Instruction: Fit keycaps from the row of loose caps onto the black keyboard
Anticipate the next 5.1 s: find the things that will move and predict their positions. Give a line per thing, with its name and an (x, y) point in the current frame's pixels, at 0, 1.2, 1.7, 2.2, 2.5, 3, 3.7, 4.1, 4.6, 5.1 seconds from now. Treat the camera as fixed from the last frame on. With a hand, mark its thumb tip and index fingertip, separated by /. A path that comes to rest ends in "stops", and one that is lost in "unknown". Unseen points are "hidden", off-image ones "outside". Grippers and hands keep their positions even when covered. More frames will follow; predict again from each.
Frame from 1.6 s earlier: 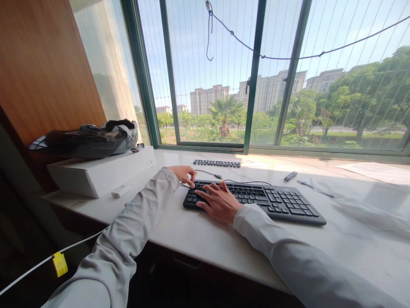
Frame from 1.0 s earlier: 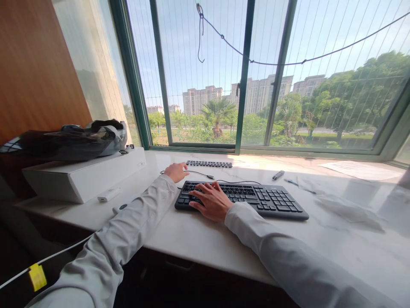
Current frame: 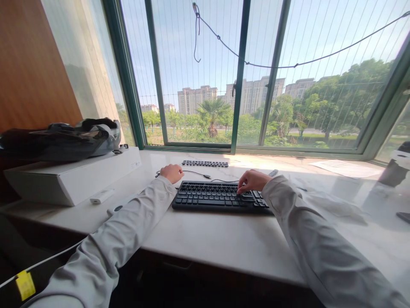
black keycap: hidden (229, 165) (233, 162) (238, 159) (238, 162) (235, 172) (246, 186) (248, 188) stops
left hand: (185, 174)/(181, 174) (225, 166)/(224, 162) (228, 167)/(228, 167) (235, 163)/(236, 160) (234, 169)/(234, 163) (234, 174)/(233, 172) (245, 189)/(244, 187) (247, 190)/(243, 190) (247, 191)/(240, 193) (244, 193)/(245, 193)

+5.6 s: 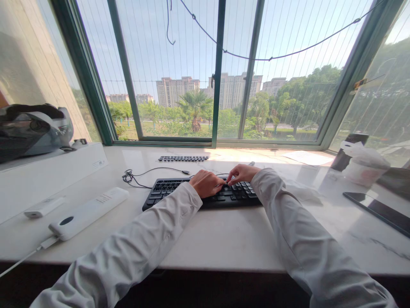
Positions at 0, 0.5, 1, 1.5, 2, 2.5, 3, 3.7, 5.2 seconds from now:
left hand: (222, 186)/(222, 186) (222, 187)/(225, 186) (220, 187)/(226, 187) (221, 187)/(224, 188) (221, 185)/(225, 185) (221, 187)/(225, 188) (220, 185)/(225, 186) (219, 184)/(225, 184) (197, 176)/(196, 175)
right hand: (228, 186)/(228, 182) (228, 187)/(228, 183) (228, 187)/(227, 183) (225, 186)/(228, 183) (225, 186)/(228, 184) (226, 186)/(228, 183) (226, 186)/(227, 183) (225, 184)/(227, 182) (209, 162)/(211, 160)

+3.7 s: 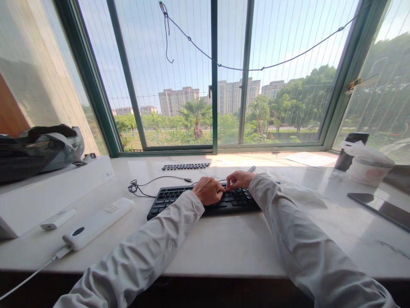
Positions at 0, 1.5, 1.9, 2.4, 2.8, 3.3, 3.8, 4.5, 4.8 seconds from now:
black keycap: hidden (199, 166) (199, 166) (198, 166) (200, 162) (212, 177) (214, 180) (215, 185) (215, 187)
left hand: (220, 190)/(225, 190) (198, 183)/(198, 182) (198, 181)/(198, 181) (198, 180)/(197, 181) (199, 178)/(199, 179) (223, 183)/(223, 178) (223, 183)/(226, 183) (221, 188)/(223, 189) (221, 191)/(222, 191)
right hand: (226, 190)/(228, 188) (210, 169)/(212, 167) unknown

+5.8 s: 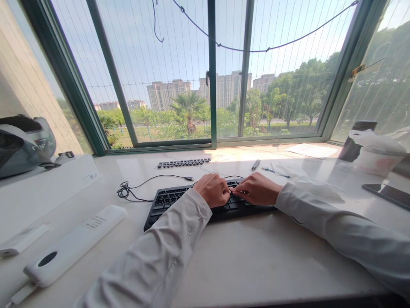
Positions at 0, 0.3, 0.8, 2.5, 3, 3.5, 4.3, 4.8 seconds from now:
black keycap: hidden hidden hidden (201, 162) (201, 161) (219, 167) (229, 183) (229, 183)
right hand: (236, 193)/(240, 197) (234, 193)/(243, 198) (236, 193)/(240, 197) (203, 163)/(206, 161) (202, 164)/(204, 162) (221, 167)/(222, 166) (233, 184)/(230, 183) (234, 183)/(231, 183)

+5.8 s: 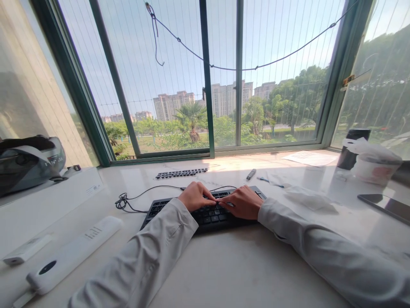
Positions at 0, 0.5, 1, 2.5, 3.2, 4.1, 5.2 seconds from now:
black keycap: hidden hidden hidden hidden hidden (209, 175) (213, 193)
left hand: (216, 203)/(216, 200) (213, 205)/(217, 204) (218, 203)/(211, 211) (196, 175)/(193, 174) (197, 174)/(196, 175) (208, 177)/(208, 174) (210, 199)/(215, 191)
right hand: (223, 203)/(219, 202) (222, 204)/(223, 206) (220, 204)/(228, 209) (223, 197)/(224, 198) (223, 197)/(230, 203) (224, 193)/(223, 192) (219, 195)/(219, 193)

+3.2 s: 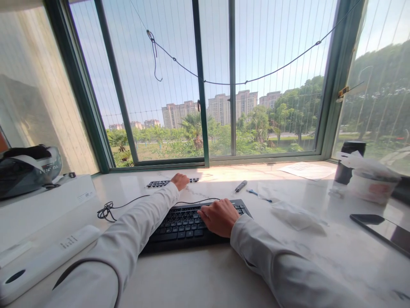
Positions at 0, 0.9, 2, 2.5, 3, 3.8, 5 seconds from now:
black keycap: hidden (193, 186) (191, 206) (192, 214) stops
left hand: (187, 184)/(186, 185) (191, 188)/(192, 186) (188, 212)/(194, 204) (187, 215)/(193, 214) (184, 213)/(194, 214) (189, 218)/(192, 214) (186, 214)/(191, 216)
right hand: (200, 211)/(209, 217) (200, 207)/(203, 205) (196, 208)/(199, 206) (197, 212)/(198, 205) (197, 214)/(198, 207) (195, 219)/(193, 214) (195, 219)/(197, 217)

